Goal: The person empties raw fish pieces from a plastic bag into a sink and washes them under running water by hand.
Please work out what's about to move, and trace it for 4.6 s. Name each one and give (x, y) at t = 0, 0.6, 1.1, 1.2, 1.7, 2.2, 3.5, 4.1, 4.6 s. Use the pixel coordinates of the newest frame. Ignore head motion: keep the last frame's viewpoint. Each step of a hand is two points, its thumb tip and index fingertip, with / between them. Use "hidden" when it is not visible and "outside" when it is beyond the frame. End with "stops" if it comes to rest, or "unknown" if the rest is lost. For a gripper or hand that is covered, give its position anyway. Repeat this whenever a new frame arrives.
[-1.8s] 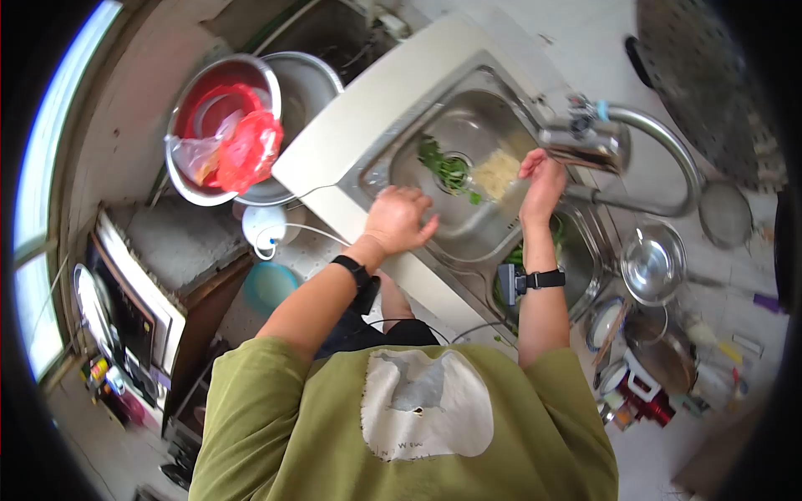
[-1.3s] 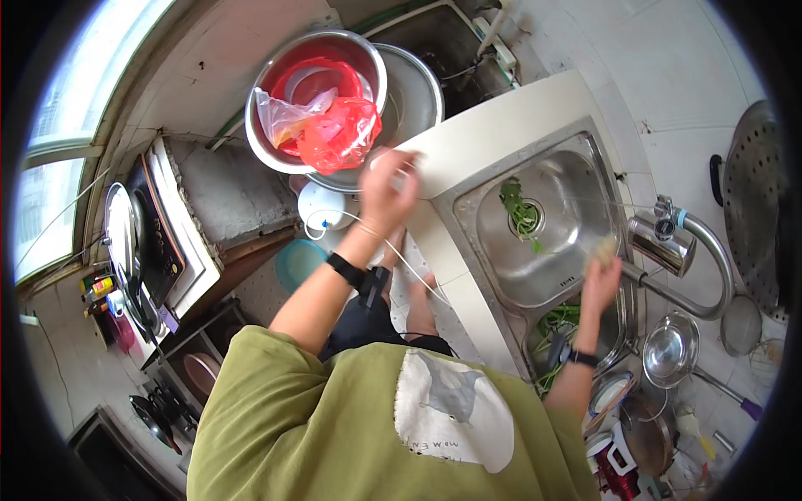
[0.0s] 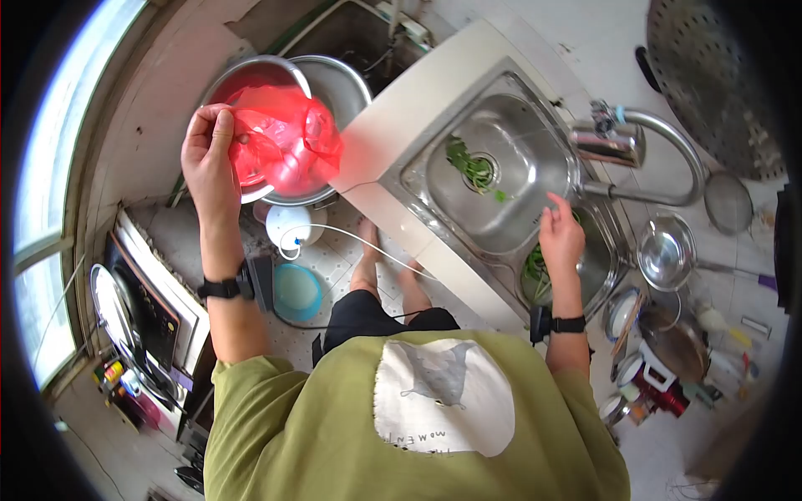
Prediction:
red plastic bag: (283, 138) (490, 178) (484, 187) (477, 196) (469, 193) (517, 135) (560, 156) (597, 180) (576, 219)
left hand: (224, 112)/(229, 111) (462, 137)/(464, 128) (447, 178)/(448, 172) (445, 178)/(447, 172) (445, 179)/(444, 174) stops
right hand: (548, 211)/(552, 195) (536, 177)/(529, 175) (516, 162)/(523, 156) (507, 180)/(511, 171) (495, 180)/(489, 178) (550, 131)/(540, 120) (614, 155)/(614, 141) (648, 178)/(638, 166) (630, 222)/(616, 205)

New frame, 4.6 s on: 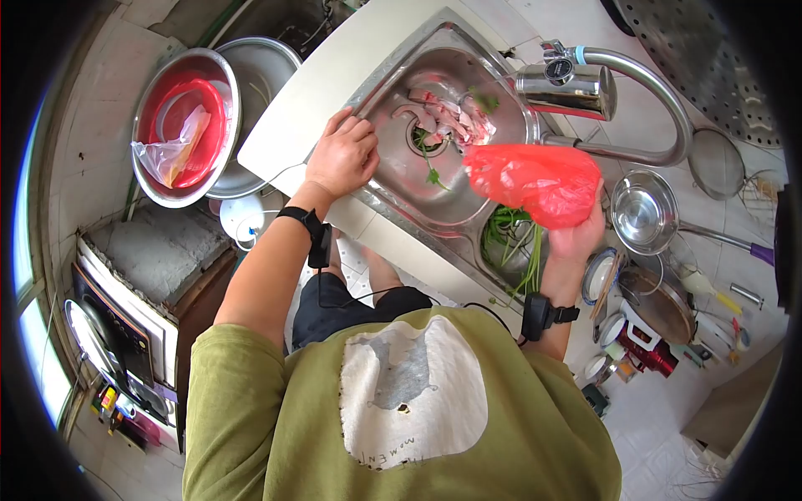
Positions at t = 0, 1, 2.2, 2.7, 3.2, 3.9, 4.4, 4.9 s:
red plastic bag: (536, 180) (441, 173) (510, 154) (473, 166) (444, 169) (502, 180) (510, 181) (526, 192)
left hand: (373, 150)/(371, 149) (369, 152)/(370, 147) (370, 153)/(370, 148) (371, 151)/(371, 147) (370, 151)/(372, 146) (369, 151)/(370, 148) (376, 155)/(378, 150) (456, 178)/(464, 171)
right hand: (601, 184)/(583, 164) (459, 182)/(463, 174) (545, 148)/(538, 146) (497, 186)/(508, 175) (449, 186)/(462, 177) (540, 188)/(543, 168) (567, 181)/(550, 159) (568, 193)/(555, 171)

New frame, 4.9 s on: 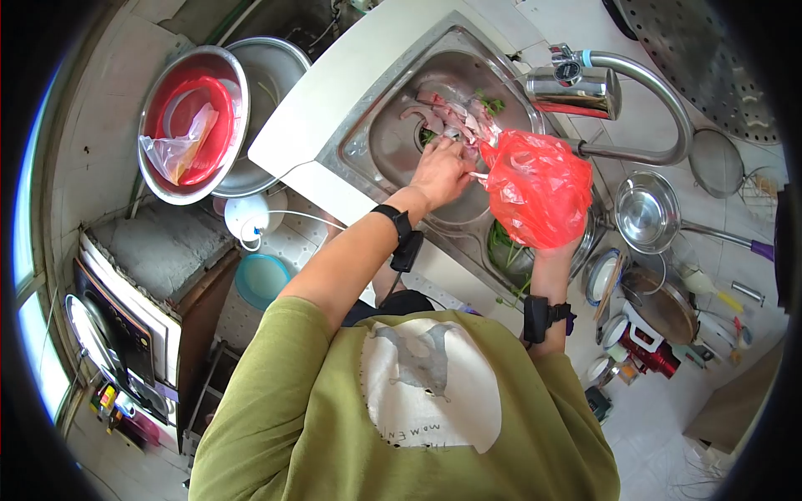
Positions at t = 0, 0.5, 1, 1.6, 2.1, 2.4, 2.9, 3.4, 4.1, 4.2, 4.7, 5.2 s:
red plastic bag: (536, 188) (536, 196) (435, 170) (432, 192) (429, 182) stops
raw fish pieces: (459, 120) (459, 120) (459, 120) (459, 120) (459, 120) (459, 120) (459, 120) (459, 120) (459, 120) (459, 120) (521, 119) (480, 59)
left hand: (464, 178)/(472, 171) (401, 155)/(406, 153) (438, 128)/(429, 94) (412, 184)/(404, 174) (448, 172)/(443, 149) (453, 158)/(447, 144) (423, 152)/(426, 140) (443, 126)/(445, 115) (491, 77)/(485, 79) (484, 89)/(479, 85) (465, 107)/(454, 102) (436, 93)/(442, 79)
right hand: (574, 191)/(561, 170) (571, 198)/(558, 183) (405, 183)/(414, 190) (489, 189)/(489, 184) (623, 144)/(612, 129) (609, 140)/(601, 123) (611, 143)/(604, 128) (617, 144)/(605, 128) (593, 186)/(575, 184) (580, 189)/(561, 188) (522, 139)/(503, 143) (453, 84)/(448, 82)

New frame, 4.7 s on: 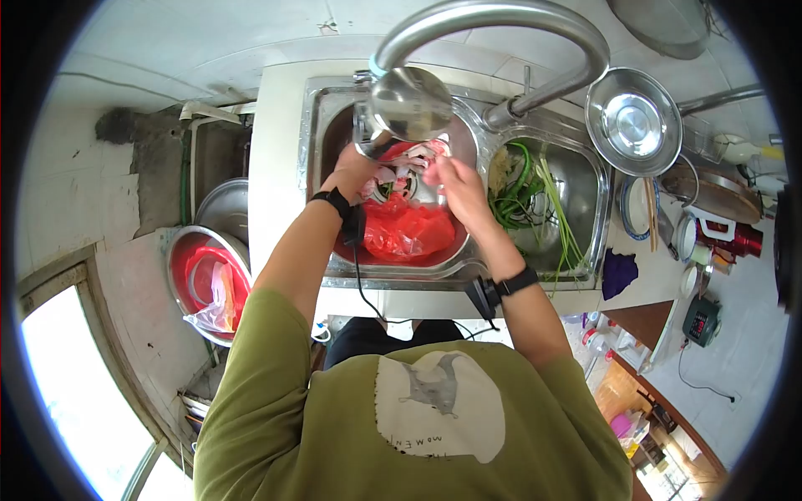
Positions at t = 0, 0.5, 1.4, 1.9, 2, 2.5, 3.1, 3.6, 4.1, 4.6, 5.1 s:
raw fish pieces: (403, 163) (377, 156) (378, 153) (368, 150) (369, 151) (371, 150) (378, 147) (394, 152) (398, 156) (394, 160) (387, 152)
left hand: (385, 153)/(377, 152) (348, 167)/(344, 150) (349, 169)/(346, 156) (355, 162)/(341, 143) (356, 166)/(344, 144) (357, 168)/(346, 142) (354, 152)/(348, 133) (354, 150)/(345, 133) (344, 195)/(350, 182) (353, 228)/(353, 222) (362, 137)/(370, 134)
right hand: (440, 158)/(429, 173) (358, 144)/(355, 142) (361, 141)/(359, 134) (355, 146)/(349, 137) (357, 144)/(353, 135) (359, 137)/(359, 135) (377, 131)/(380, 132) (420, 127)/(426, 131) (419, 140)/(406, 128) (403, 131)/(404, 117) (387, 133)/(388, 136)

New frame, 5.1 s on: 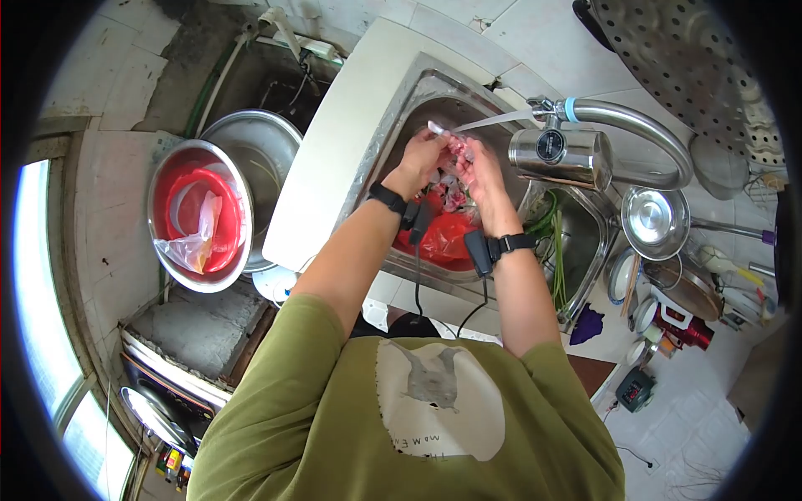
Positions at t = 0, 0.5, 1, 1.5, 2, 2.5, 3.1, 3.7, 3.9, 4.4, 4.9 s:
raw fish pieces: (451, 153) (457, 156) (446, 149) (446, 155) (449, 164) (452, 174) (452, 187) (458, 192) (455, 189) (460, 200) (458, 200)
left hand: (446, 131)/(454, 132) (452, 138)/(454, 135) (447, 142)/(447, 139) (448, 148)/(448, 148) (450, 163)/(449, 159) (449, 189)/(448, 176) (450, 198)/(451, 199) (454, 190)/(458, 193) (456, 190)/(457, 198) (453, 197)/(457, 211) (456, 188)/(460, 201)
right hand: (470, 139)/(466, 141) (475, 141)/(472, 145) (459, 136)/(455, 134) (457, 145)/(456, 139) (465, 155)/(459, 159) (465, 183)/(456, 185) (463, 191)/(455, 196) (469, 183)/(458, 186) (464, 183)/(454, 185) (473, 186)/(464, 196) (467, 187)/(458, 194)

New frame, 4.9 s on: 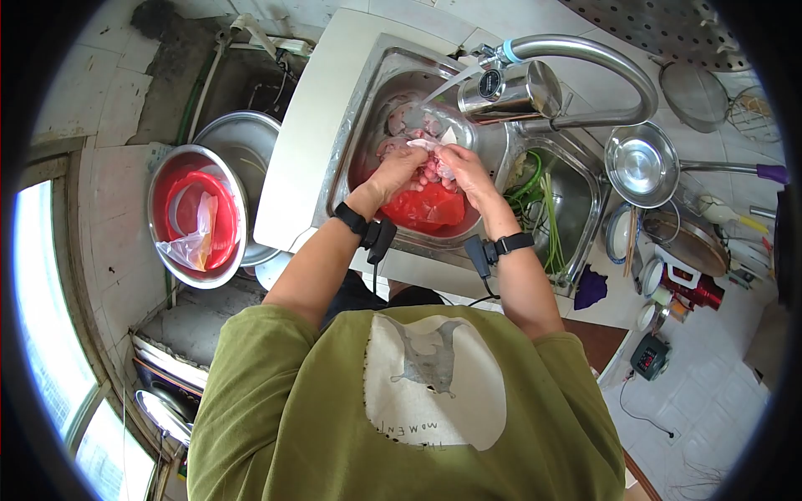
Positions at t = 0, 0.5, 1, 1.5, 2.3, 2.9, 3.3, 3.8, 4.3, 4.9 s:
raw fish pieces: (431, 163) (427, 154) (423, 156) (408, 143) (402, 132) (412, 125) (419, 123) (428, 121) (430, 118) (423, 120)
left hand: (428, 152)/(433, 165) (436, 166)/(433, 171) (412, 154)/(412, 156) (406, 146)/(407, 149) (403, 134)/(397, 140) (427, 194)/(427, 180) (421, 141)/(415, 148) (423, 104)/(423, 100) (409, 106)/(411, 104) (415, 102)/(418, 104)
right hand: (437, 149)/(431, 158) (434, 155)/(431, 160) (418, 131)/(416, 142) (405, 127)/(407, 139) (394, 119)/(401, 130) (419, 98)/(414, 106) (423, 99)/(420, 94) (427, 101)/(430, 93) (437, 105)/(433, 98) (431, 107)/(425, 106)

